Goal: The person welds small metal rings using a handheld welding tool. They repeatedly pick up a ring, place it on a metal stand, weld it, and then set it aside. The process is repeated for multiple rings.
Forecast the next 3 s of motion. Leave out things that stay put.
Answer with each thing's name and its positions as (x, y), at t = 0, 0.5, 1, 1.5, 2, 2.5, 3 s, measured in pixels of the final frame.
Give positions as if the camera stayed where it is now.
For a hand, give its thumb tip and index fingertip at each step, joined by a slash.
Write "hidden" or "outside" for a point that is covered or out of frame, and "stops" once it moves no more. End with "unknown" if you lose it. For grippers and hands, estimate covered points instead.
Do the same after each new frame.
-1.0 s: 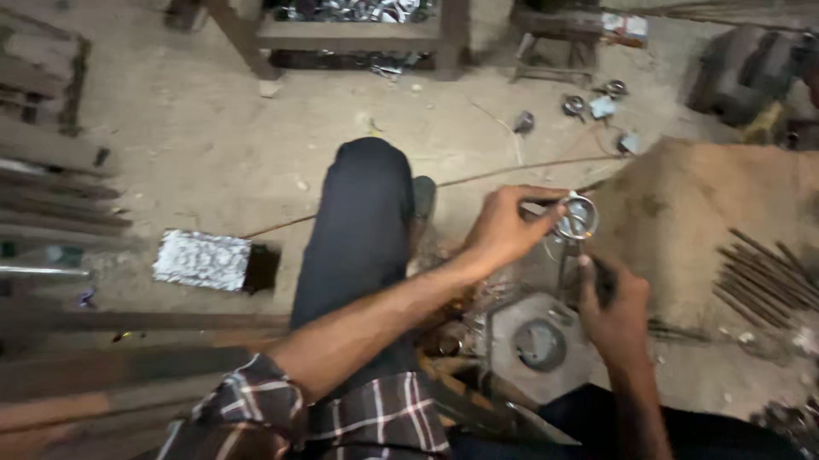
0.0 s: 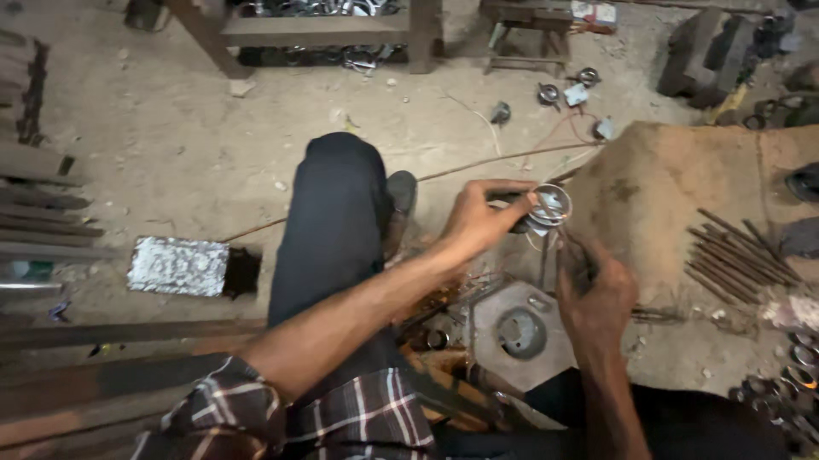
shiny metal ring with cross pin: (549, 204) (547, 199) (552, 206) (543, 218) (550, 247) (544, 249) (531, 229)
left hand: (536, 198)/(534, 186) (535, 195)/(532, 175) (533, 204)/(527, 188) (532, 210)/(528, 198) (542, 234)/(541, 225) (534, 236)/(535, 224) (524, 218)/(522, 209)
right hand: (561, 253)/(573, 234) (563, 245)/(570, 236) (559, 246)/(563, 241) (566, 251)/(580, 224) (573, 256)/(570, 243) (570, 270)/(575, 242) (570, 258)/(579, 241)

